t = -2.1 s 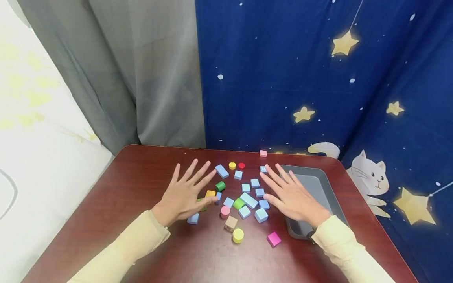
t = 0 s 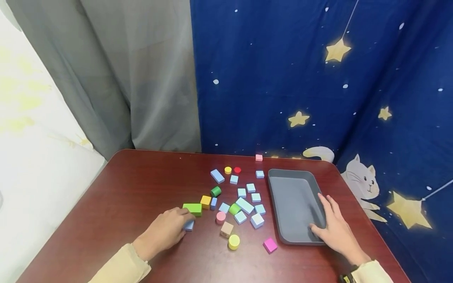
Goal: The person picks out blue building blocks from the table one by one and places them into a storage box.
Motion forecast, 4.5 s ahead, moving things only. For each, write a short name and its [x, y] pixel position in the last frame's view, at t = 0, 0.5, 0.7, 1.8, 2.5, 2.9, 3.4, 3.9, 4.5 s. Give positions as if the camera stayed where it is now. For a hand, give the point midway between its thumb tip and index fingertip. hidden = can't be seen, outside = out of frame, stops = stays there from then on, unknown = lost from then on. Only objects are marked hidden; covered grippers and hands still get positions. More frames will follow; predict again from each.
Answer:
light blue square block: [189, 225] [194, 220] [208, 213] [274, 206] [289, 219] stops
left hand: [186, 227] [191, 222] [207, 215] [271, 208] [285, 219] [275, 206] [235, 199] [227, 205] [227, 209]
right hand: [311, 210] [314, 212] [314, 213] [313, 214] [313, 213] [314, 210] [312, 201] stops

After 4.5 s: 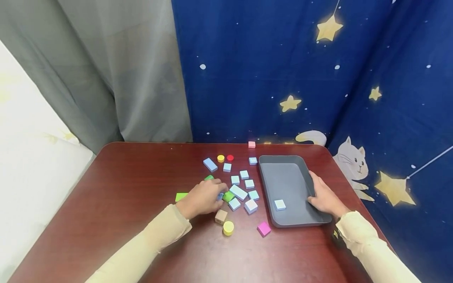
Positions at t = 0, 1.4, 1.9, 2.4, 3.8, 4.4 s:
light blue square block: [220, 196] hidden [234, 179] [255, 178] hidden hidden
left hand: [220, 198] [220, 188] [232, 181] [255, 181] [284, 198] [283, 196]

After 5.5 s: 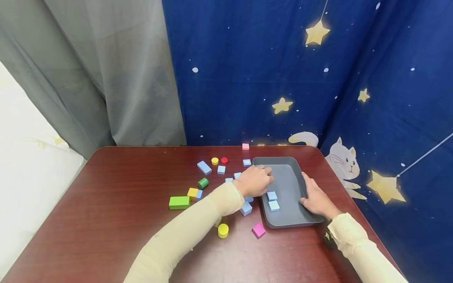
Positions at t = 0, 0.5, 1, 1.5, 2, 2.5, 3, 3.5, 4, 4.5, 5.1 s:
left hand: [266, 185] [243, 175] [219, 170] [207, 172] [206, 172] [203, 172] [208, 165] [218, 163] [237, 163] [260, 167] [275, 180]

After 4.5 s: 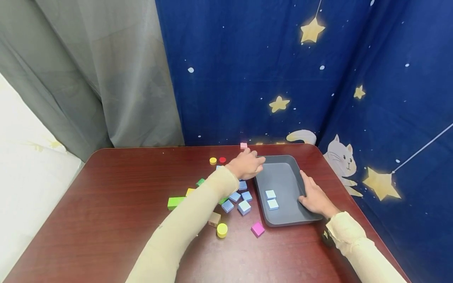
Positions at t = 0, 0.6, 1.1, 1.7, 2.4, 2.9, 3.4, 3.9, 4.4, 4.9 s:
left hand: [258, 166] [273, 179] [270, 181] [266, 175] [252, 169] [221, 171] [201, 196] [198, 199] [199, 196] [210, 186]

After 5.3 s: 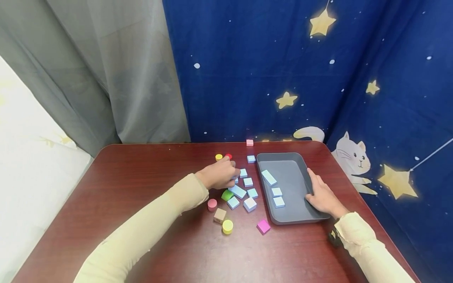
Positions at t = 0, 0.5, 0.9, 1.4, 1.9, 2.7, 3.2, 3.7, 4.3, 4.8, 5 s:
left hand: [231, 180] [256, 178] [270, 183] [271, 188] [271, 185] [268, 178] [257, 183] [254, 206] [252, 213] [252, 212] [253, 208]

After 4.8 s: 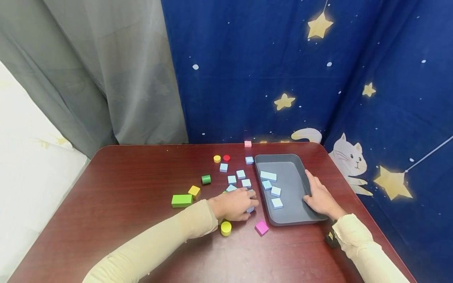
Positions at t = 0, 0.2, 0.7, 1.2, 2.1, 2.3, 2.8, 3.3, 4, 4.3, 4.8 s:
thick light blue cube block: [250, 208] [251, 205] [259, 198] [273, 196] [274, 195] [274, 195] [270, 192] stops
left hand: [250, 213] [251, 209] [259, 201] [272, 198] [273, 196] [273, 195] [269, 189] [248, 184] [239, 198] [239, 198] [239, 193]

